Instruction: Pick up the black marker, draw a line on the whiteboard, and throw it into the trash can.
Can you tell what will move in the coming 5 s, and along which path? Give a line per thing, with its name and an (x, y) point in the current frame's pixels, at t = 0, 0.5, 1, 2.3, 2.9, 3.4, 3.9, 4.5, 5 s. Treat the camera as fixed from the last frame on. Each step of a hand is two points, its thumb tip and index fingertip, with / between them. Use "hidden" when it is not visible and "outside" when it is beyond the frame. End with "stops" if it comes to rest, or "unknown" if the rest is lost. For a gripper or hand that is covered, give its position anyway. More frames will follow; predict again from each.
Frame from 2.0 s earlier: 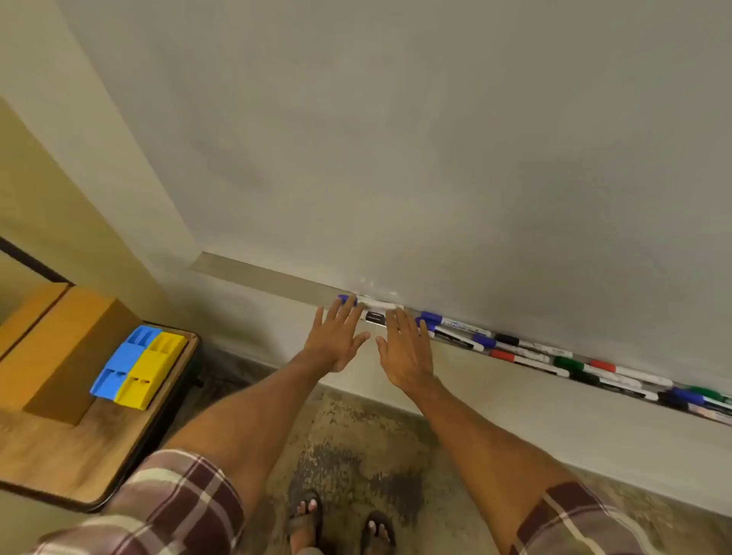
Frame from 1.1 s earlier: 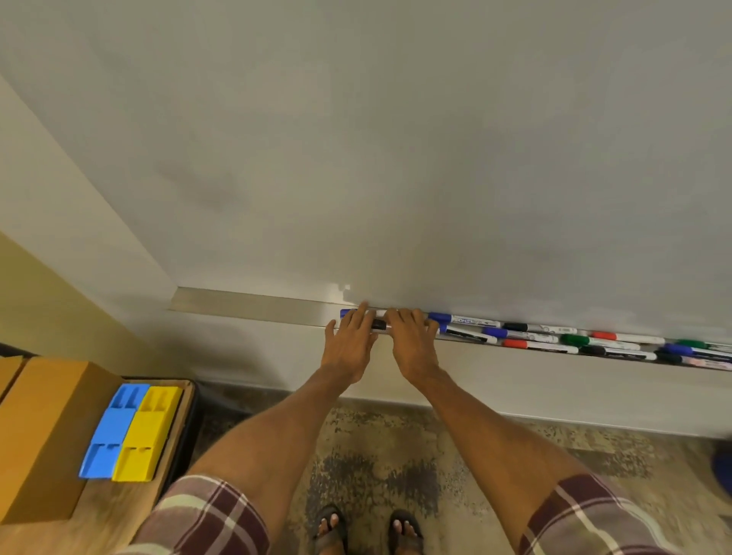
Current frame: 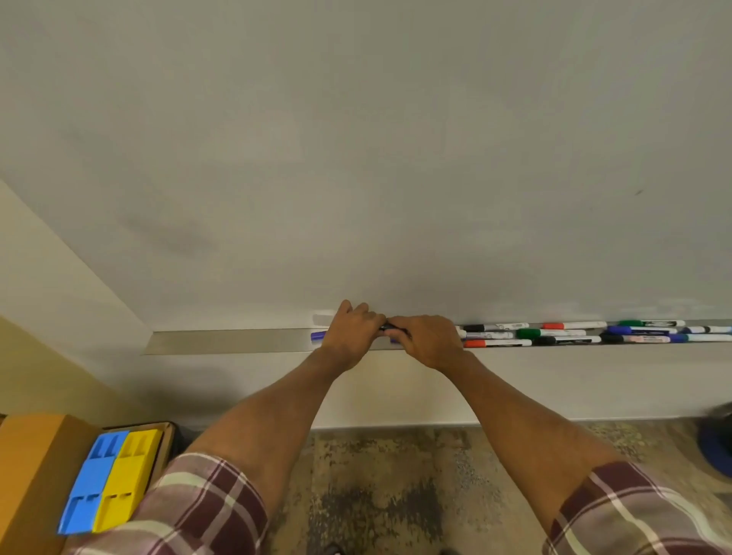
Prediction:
black whiteboard marker: (403, 330) (481, 286) (731, 55) outside outside (725, 137) (683, 236) (708, 362) outside
left hand: (380, 322)/(378, 322) (449, 288)/(440, 266) outside outside outside (691, 115)/(713, 44) (629, 217)/(620, 173) (629, 353)/(641, 343) outside
right hand: (387, 327)/(385, 318) (479, 293)/(473, 280) (727, 57)/outside outside outside (721, 160)/outside (689, 246)/(682, 215) (723, 371)/(708, 345) outside

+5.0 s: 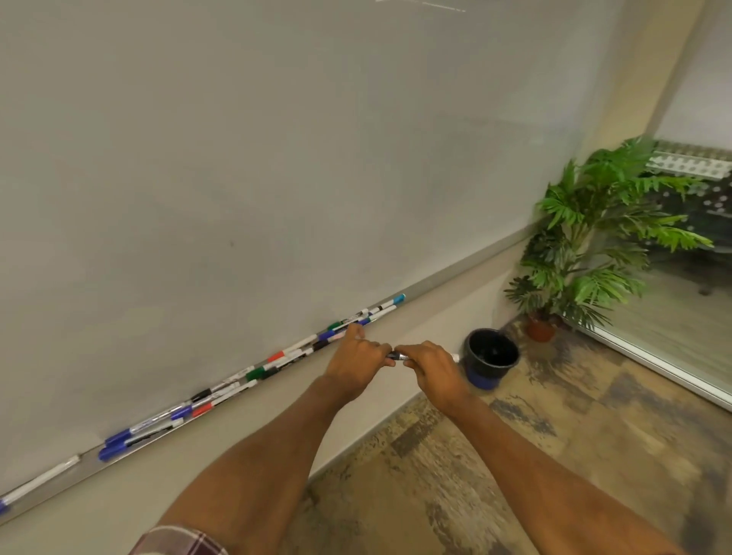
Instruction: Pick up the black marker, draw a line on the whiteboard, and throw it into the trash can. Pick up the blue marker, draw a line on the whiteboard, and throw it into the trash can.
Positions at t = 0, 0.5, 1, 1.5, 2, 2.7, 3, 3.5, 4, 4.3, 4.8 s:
black whiteboard marker: (412, 357) (482, 353) (509, 347) (515, 330) (515, 334) (502, 345) (493, 354) (479, 349) stops
left hand: (393, 356)/(383, 353) (487, 344)/(469, 327) (503, 319)/(494, 293) (507, 295)/(501, 275) (512, 292)/(502, 277) (500, 315)/(492, 301) (495, 322)/(488, 308) (503, 304)/(496, 290) (511, 279)/(502, 263) (499, 273)/(486, 255) (456, 278)/(433, 266)
right hand: (406, 356)/(394, 345) (487, 343)/(482, 331) (513, 319)/(507, 315) (518, 298)/(511, 288) (525, 298)/(517, 290) (513, 309)/(506, 305) (514, 312)/(506, 309) (520, 302)/(513, 297) (511, 275)/(513, 273) (499, 266)/(502, 262) (465, 273)/(454, 269)

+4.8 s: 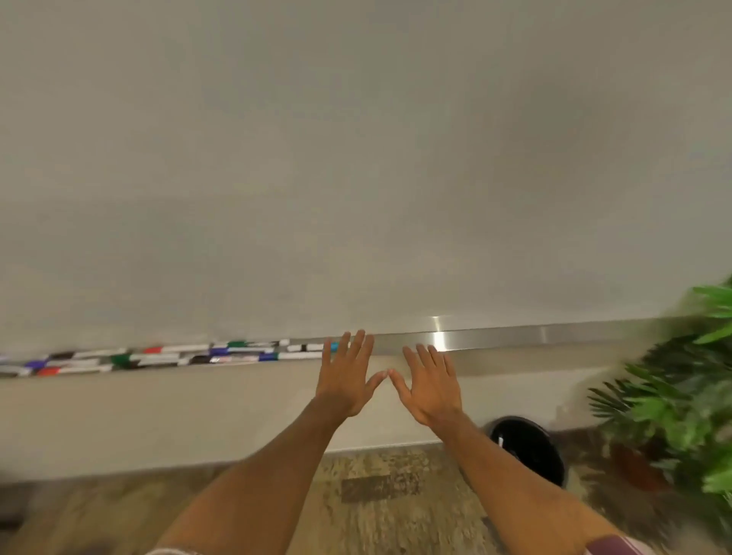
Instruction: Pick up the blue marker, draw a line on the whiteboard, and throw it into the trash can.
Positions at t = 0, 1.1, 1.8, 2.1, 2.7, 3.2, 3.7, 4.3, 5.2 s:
left hand: (384, 367)/(368, 331) outside outside outside outside outside outside outside outside
right hand: (394, 369)/(407, 347) outside outside outside outside outside outside outside outside

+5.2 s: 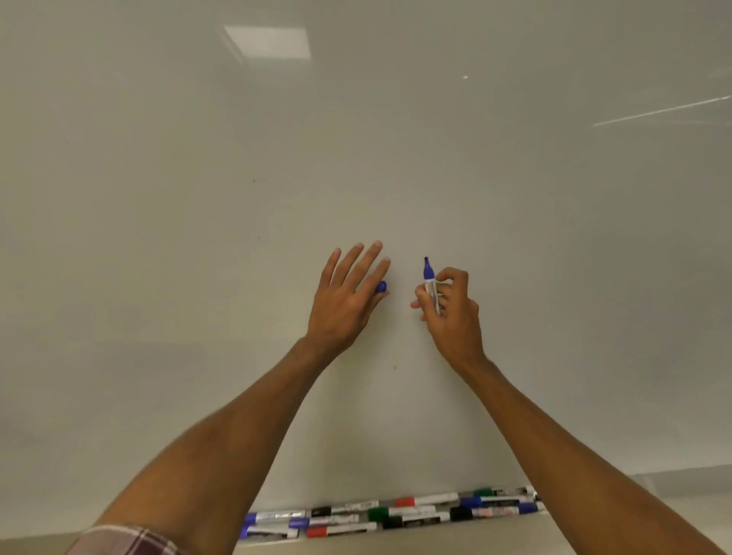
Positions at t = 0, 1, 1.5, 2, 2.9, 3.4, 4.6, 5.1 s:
blue whiteboard marker: (432, 292) (475, 179) (461, 245) (447, 301) (462, 381) (480, 438) outside outside
left hand: (383, 288)/(382, 257) (404, 182)/(401, 145) (403, 181)/(398, 147) (414, 212)/(409, 185) (425, 373)/(421, 353) (444, 447)/(449, 424) outside outside
right hand: (421, 290)/(432, 278) (468, 158)/(473, 158) (459, 223)/(461, 229) (450, 282)/(448, 283) (459, 389)/(454, 367) (464, 449)/(459, 423) outside outside

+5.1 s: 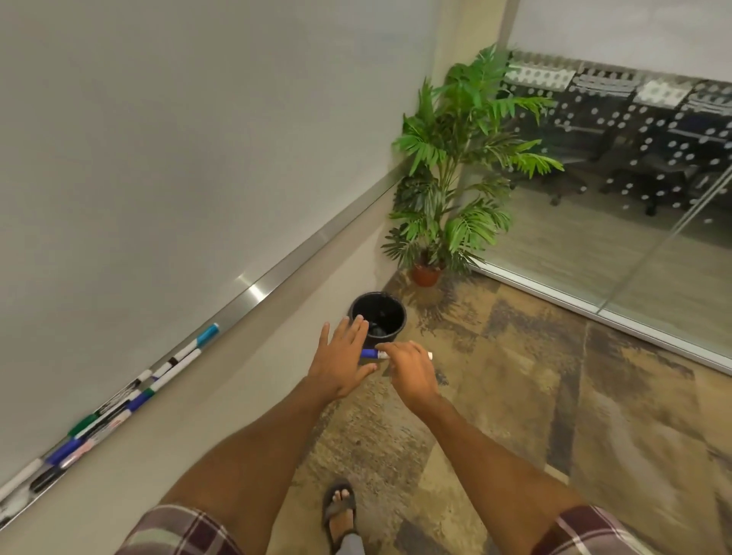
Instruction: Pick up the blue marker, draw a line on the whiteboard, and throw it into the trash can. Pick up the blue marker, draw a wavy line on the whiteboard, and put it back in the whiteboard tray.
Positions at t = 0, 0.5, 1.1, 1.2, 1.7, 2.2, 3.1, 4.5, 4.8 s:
blue whiteboard marker: (395, 355) (406, 330) (393, 319) (391, 320) (376, 334) (374, 330) (374, 330) hidden hidden
left hand: (376, 361)/(364, 319) (389, 301)/(378, 273) (387, 276)/(375, 259) (386, 277)/(374, 262) (380, 290)/(367, 277) (382, 277)/(367, 266) (335, 301)/(301, 293) outside outside
right hand: (393, 368)/(377, 348) (403, 303)/(391, 289) (397, 287)/(386, 274) (394, 291)/(385, 277) (392, 283)/(382, 281) (391, 273)/(385, 269) (337, 293)/(323, 276) outside outside

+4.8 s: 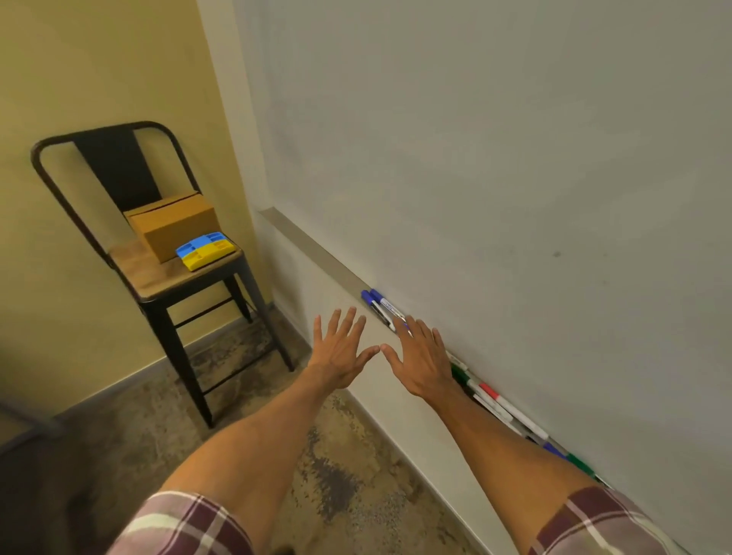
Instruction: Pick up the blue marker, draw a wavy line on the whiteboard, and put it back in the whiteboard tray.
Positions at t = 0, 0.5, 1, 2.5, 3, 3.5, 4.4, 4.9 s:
blue whiteboard marker: (376, 310) (376, 310) (376, 310) (394, 302) (421, 328) (514, 353) outside outside
left hand: (379, 344)/(362, 311) (335, 308)/(333, 282) (347, 296)/(349, 275) (358, 272)/(364, 275) (385, 299)/(395, 296) (457, 302)/(478, 275) outside outside
right hand: (383, 344)/(398, 315) (351, 307)/(370, 292) (357, 303)/(371, 299) (364, 281)/(369, 277) (386, 297)/(401, 294) (485, 332)/(494, 323) outside outside

